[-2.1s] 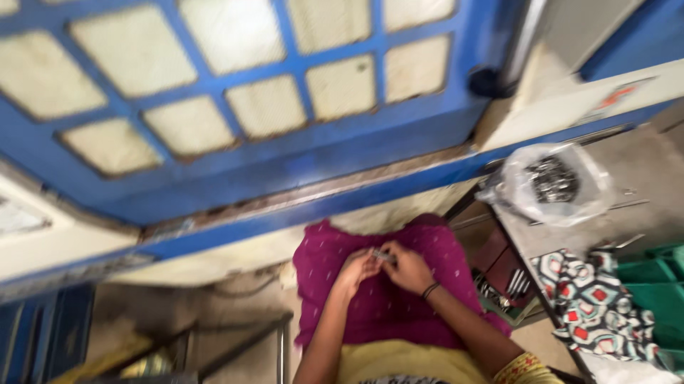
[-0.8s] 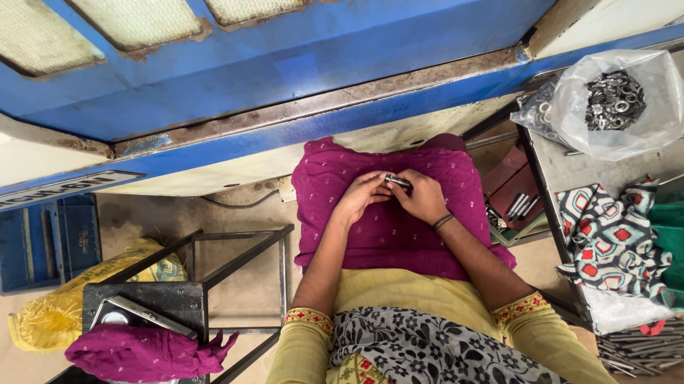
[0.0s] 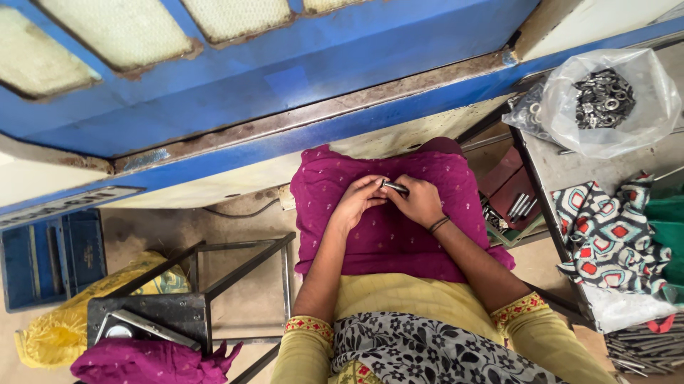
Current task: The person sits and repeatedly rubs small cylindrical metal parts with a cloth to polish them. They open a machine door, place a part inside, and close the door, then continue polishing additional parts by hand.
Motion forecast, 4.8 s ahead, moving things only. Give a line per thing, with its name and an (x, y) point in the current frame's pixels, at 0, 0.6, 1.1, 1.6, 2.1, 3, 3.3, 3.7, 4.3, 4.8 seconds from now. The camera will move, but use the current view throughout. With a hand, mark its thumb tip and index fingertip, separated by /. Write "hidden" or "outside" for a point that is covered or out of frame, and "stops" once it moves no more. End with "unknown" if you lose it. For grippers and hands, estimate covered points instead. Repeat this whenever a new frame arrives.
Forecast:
short steel rod: (394, 187) (394, 189) (393, 191) (392, 189) (415, 191) (560, 207) (461, 194) (458, 194) (461, 183) (450, 167)
small metal ring: (383, 182) (382, 185) (382, 189) (380, 187) (399, 186) (562, 215) hidden hidden hidden hidden
left hand: (379, 182)/(386, 181) (378, 184)/(382, 182) (377, 189)/(381, 185) (374, 187)/(379, 184) (390, 190)/(397, 182) (558, 201)/(566, 200) (478, 172)/(474, 183) (472, 164)/(477, 180) (485, 154)/(508, 155) (468, 140)/(490, 132)
right hand: (385, 190)/(396, 189) (384, 192)/(392, 189) (387, 192)/(393, 190) (386, 192)/(395, 192) (411, 194)/(412, 187) (571, 233)/(583, 207) (606, 163)/(605, 148) (595, 135)/(592, 128) (590, 135)/(593, 123) (588, 138)/(586, 125)

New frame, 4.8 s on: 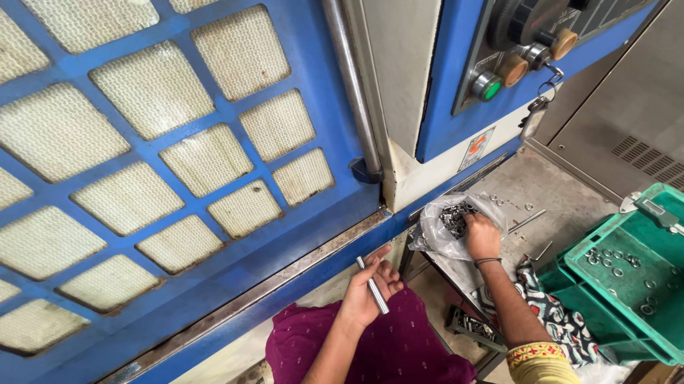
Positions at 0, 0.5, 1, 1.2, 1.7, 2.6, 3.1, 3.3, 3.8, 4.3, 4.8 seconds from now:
short steel rod: (373, 285) (371, 293) (332, 309) (309, 303) (301, 308) (310, 305) (310, 299) (312, 301) (324, 307) (328, 311) (332, 313)
small metal ring: hidden hidden (396, 270) (378, 273) (341, 279) (336, 285) (337, 282) (335, 278) (342, 284) (349, 287) (353, 290)
left hand: (377, 260)/(389, 249) (376, 269)/(379, 275) (349, 302)/(362, 302) (333, 301)/(341, 294) (330, 296)/(320, 274) (331, 288)/(332, 281) (332, 284)/(339, 280) (337, 287)/(334, 272) (342, 293)/(338, 277) (349, 296)/(345, 280) (353, 298)/(350, 283)
right hand: (471, 225)/(465, 217) (467, 221)/(464, 216) (417, 255)/(402, 263) (417, 262)/(390, 265) (391, 255)/(348, 262) (394, 267)/(355, 275) (396, 270)/(357, 278) (395, 269)/(356, 277) (383, 278)/(354, 274) (376, 283)/(358, 275) (367, 287)/(360, 274)

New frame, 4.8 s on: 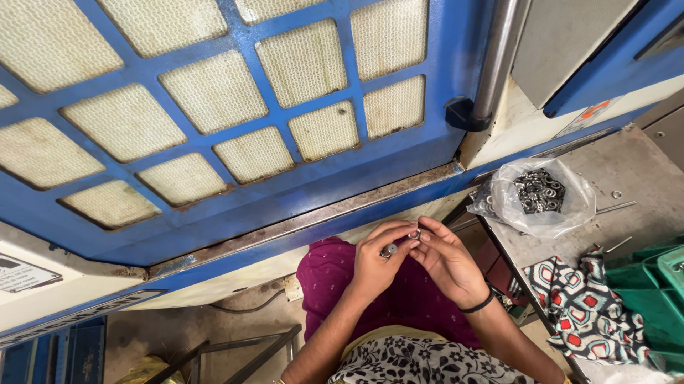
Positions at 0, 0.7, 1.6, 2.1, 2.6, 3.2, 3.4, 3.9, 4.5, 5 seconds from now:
short steel rod: (389, 251) (389, 248) (382, 225) (391, 185) (479, 60) (347, 103) (238, 143) (69, 205) outside outside
small metal ring: (414, 234) (414, 230) (436, 218) (451, 215) (472, 229) (454, 234) (417, 229) (257, 176) (200, 119) (199, 110)
blue sliding machine door with window grid: (230, 112) (230, 112) (230, 112) (230, 112) (241, 97) (166, 108) (97, 129) (21, 176) outside outside
left hand: (414, 241)/(415, 226) (413, 239)/(414, 226) (407, 220)/(407, 205) (404, 160)/(410, 142) (507, 43)/(503, 26) (371, 91)/(369, 73) (257, 122)/(252, 102) (67, 181)/(40, 172) outside outside
right hand: (427, 235)/(421, 220) (426, 233)/(424, 224) (462, 225)/(451, 218) (493, 226)/(465, 214) (510, 238)/(485, 227) (484, 236)/(465, 230) (446, 228)/(428, 224) (288, 151)/(262, 167) (209, 98)/(195, 112) (207, 91)/(200, 101)

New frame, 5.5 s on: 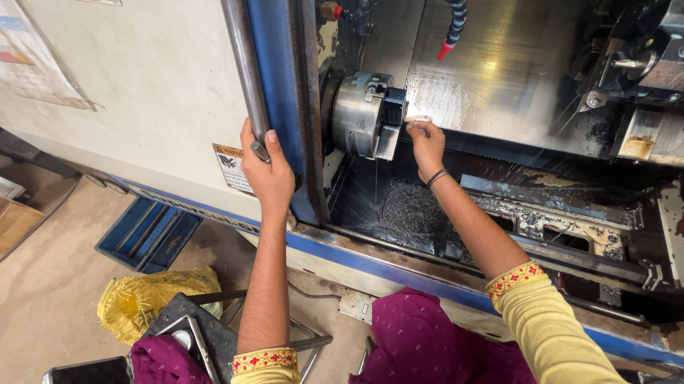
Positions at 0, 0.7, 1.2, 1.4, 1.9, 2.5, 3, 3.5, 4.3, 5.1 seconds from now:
small metal ring: hidden (405, 120) (405, 120) (405, 120) (405, 120) (407, 120) (431, 126) (461, 130) (460, 128) (430, 101)
right hand: (409, 124)/(409, 126) (406, 122)/(406, 124) (410, 122)/(408, 125) (418, 123)/(417, 127) (404, 122)/(406, 121) (410, 121)/(415, 123) (430, 129)/(432, 132) (460, 130)/(460, 132) (461, 133)/(458, 132) (423, 111)/(429, 97)

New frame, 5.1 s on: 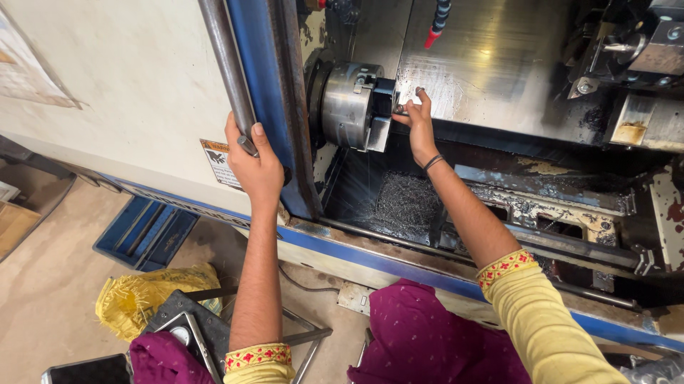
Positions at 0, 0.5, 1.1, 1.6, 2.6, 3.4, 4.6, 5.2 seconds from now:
right hand: (411, 101)/(418, 87) (423, 99)/(424, 94) (420, 104)/(412, 99) (419, 103)/(409, 100) (421, 100)/(410, 101) (411, 101)/(409, 96) (402, 107)/(411, 92) (397, 118)/(416, 92)

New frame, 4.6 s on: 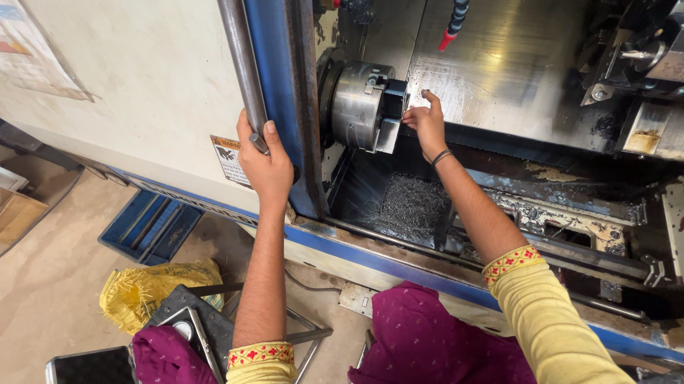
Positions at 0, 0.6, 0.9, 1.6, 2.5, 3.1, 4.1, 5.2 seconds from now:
short steel rod: (259, 143) (258, 143) (256, 138) (276, 144) (512, 198) outside outside outside
small metal ring: (425, 93) (430, 93) (424, 101) (417, 107) outside hidden hidden hidden
blue sliding machine door with window grid: (278, 101) (278, 101) (278, 101) (288, 91) (389, 69) (527, 92) (543, 103) (528, 207)
left hand: (270, 120)/(252, 106) (270, 120)/(251, 105) (267, 116)/(249, 101) (285, 123)/(261, 110) (543, 181)/(536, 154) outside outside outside
right hand: (414, 108)/(423, 93) (407, 119)/(428, 94) (408, 133)/(423, 103) (400, 141)/(415, 106) (627, 205)/(635, 206) unknown

